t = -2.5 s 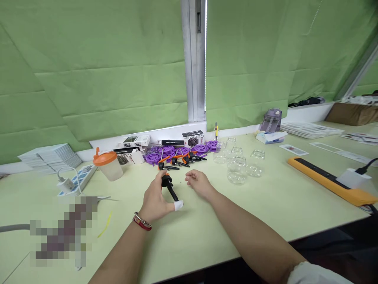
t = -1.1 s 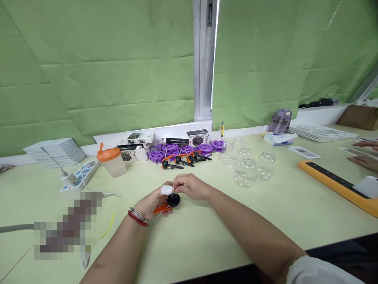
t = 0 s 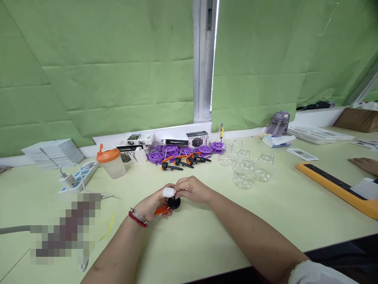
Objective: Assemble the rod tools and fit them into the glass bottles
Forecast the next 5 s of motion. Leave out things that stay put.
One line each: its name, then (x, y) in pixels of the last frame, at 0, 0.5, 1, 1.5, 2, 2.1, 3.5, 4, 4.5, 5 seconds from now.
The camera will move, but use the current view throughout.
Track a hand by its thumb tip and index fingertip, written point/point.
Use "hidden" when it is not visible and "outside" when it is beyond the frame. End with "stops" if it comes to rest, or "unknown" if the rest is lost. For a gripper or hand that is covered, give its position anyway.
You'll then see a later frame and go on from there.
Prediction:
black and orange rod tool: (172, 203) (172, 203) (171, 202) (171, 202) (171, 202) (171, 201) (171, 198) (169, 179) (166, 185) (162, 184)
left hand: (174, 192)/(178, 193) (174, 191)/(178, 192) (173, 189)/(176, 192) (172, 189)/(176, 193) (172, 189)/(175, 192) (171, 189)/(176, 192) (173, 184)/(178, 193) (180, 192)/(168, 168) (168, 178)/(165, 180) (162, 178)/(158, 178)
right hand: (174, 196)/(172, 198) (175, 200)/(175, 197) (177, 199)/(175, 196) (175, 199)/(177, 196) (175, 199)/(177, 196) (175, 200)/(177, 194) (174, 196)/(173, 189) (173, 184)/(172, 195) (176, 188)/(178, 189) (176, 189)/(174, 184)

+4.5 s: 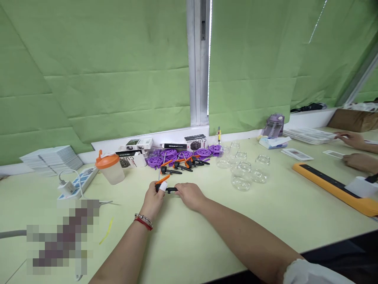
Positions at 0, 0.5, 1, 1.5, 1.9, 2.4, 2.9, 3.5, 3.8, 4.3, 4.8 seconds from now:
black and orange rod tool: (165, 189) (161, 188) (153, 181) (155, 177) (153, 177) (153, 177) (153, 177) (153, 177) (153, 180) (152, 181) (157, 173)
clear glass bottle: (242, 177) (242, 177) (242, 177) (242, 177) (242, 177) (242, 177) (242, 177) (216, 181) (202, 182) (192, 177) (189, 180)
left hand: (167, 182)/(164, 184) (161, 182)/(157, 182) (150, 179)/(147, 182) (151, 178)/(142, 174) (151, 184)/(135, 178) (156, 196)/(145, 187) (156, 193)/(144, 185) (146, 189)/(145, 170) (147, 187)/(149, 175) (148, 187)/(148, 177) (155, 179)/(154, 165)
right hand: (175, 192)/(177, 193) (175, 193)/(174, 188) (171, 201)/(171, 189) unknown

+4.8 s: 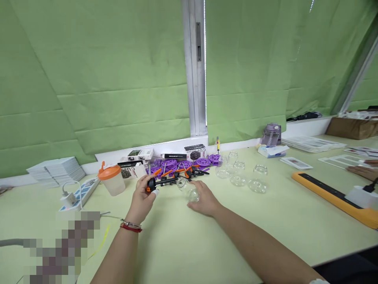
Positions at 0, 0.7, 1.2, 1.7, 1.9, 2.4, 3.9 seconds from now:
black and orange rod tool: (158, 183) (172, 188) (181, 189) stops
clear glass bottle: (189, 190) (184, 198) (185, 202) stops
left hand: (155, 189)/(155, 176) (165, 194)/(168, 175) (175, 199)/(175, 184) (189, 203)/(183, 187) (190, 205)/(183, 189) (189, 207)/(185, 187) (190, 206)/(187, 190)
right hand: (190, 205)/(190, 183) (183, 217)/(183, 188) (182, 222)/(185, 197) (186, 205)/(182, 181) (173, 190)/(174, 179) (180, 189)/(174, 182) (180, 190)/(175, 183)

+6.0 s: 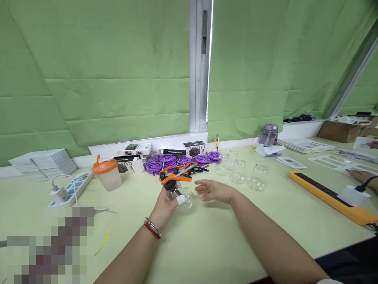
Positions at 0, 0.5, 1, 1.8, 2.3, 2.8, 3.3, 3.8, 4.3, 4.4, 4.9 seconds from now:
clear glass bottle: (184, 196) (186, 188) (186, 193) (187, 194) (185, 192) stops
left hand: (186, 196)/(180, 185) (168, 184)/(165, 178) (168, 183)/(168, 193) (169, 183)/(168, 193) (166, 183)/(168, 192) stops
right hand: (201, 198)/(194, 180) (192, 191)/(189, 179) (196, 202)/(190, 179) (196, 179)/(189, 192) (192, 197)/(189, 179) (194, 194)/(191, 176) (195, 185)/(188, 183) (193, 186)/(187, 184) (193, 197)/(189, 179) (193, 193)/(188, 184) (193, 199)/(189, 177)

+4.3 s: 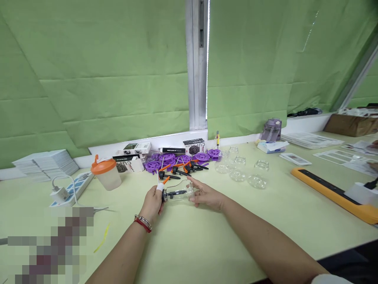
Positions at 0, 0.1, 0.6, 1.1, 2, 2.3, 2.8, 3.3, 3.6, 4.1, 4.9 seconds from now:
black and orange rod tool: (169, 194) (169, 194) (168, 194) (170, 194) (170, 194) (169, 193) (169, 194) (171, 193) (171, 194) (165, 184) (125, 177)
clear glass bottle: (182, 192) (182, 192) (181, 191) (183, 194) (183, 193) (181, 192) (182, 192) (184, 193) (184, 193) (180, 193) (132, 190)
left hand: (163, 184)/(164, 192) (164, 184)/(165, 192) (162, 183)/(164, 191) (164, 184)/(165, 192) (163, 184)/(165, 192) (162, 183)/(164, 191) (163, 184)/(165, 192) (164, 184)/(165, 192) (164, 184)/(165, 192) (177, 190)/(176, 185) (136, 186)/(123, 180)
right hand: (190, 196)/(187, 178) (190, 193)/(186, 184) (191, 199)/(187, 176) (190, 184)/(190, 197) (192, 182)/(186, 188) (190, 199)/(187, 175) (190, 185)/(186, 185) (192, 180)/(188, 190) (192, 180)/(189, 191) (188, 183)/(180, 196) (218, 169)/(218, 161)

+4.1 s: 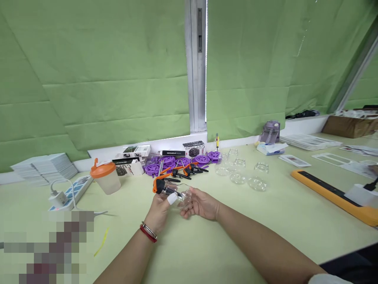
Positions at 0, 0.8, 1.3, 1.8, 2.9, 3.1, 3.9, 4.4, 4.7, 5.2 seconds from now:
black and orange rod tool: (165, 187) (125, 181) stops
clear glass bottle: (180, 196) (132, 194) stops
black and orange rod tool: (167, 178) (167, 178) (167, 178) (167, 178) (168, 195) (165, 194) (165, 192) (170, 194) stops
clear glass bottle: (238, 172) (238, 172) (238, 169) (236, 169) (199, 182) (197, 183) (195, 187) (185, 193) (183, 195) (182, 195)
left hand: (177, 193)/(176, 188) (135, 189)/(123, 183) (152, 187)/(140, 171) (164, 187)/(163, 172) (169, 202)/(165, 192) (167, 201)/(162, 191) (168, 198)/(162, 189) (172, 202)/(167, 191) (175, 203)/(169, 192) (175, 204)/(170, 192)
right hand: (189, 186)/(180, 200) (218, 171)/(218, 164) (230, 170)/(249, 159) (230, 178)/(248, 165) (208, 191)/(201, 173) (209, 190)/(200, 173) (207, 191)/(196, 175) (201, 196)/(187, 181) (198, 197)/(185, 183) (196, 199)/(183, 184)

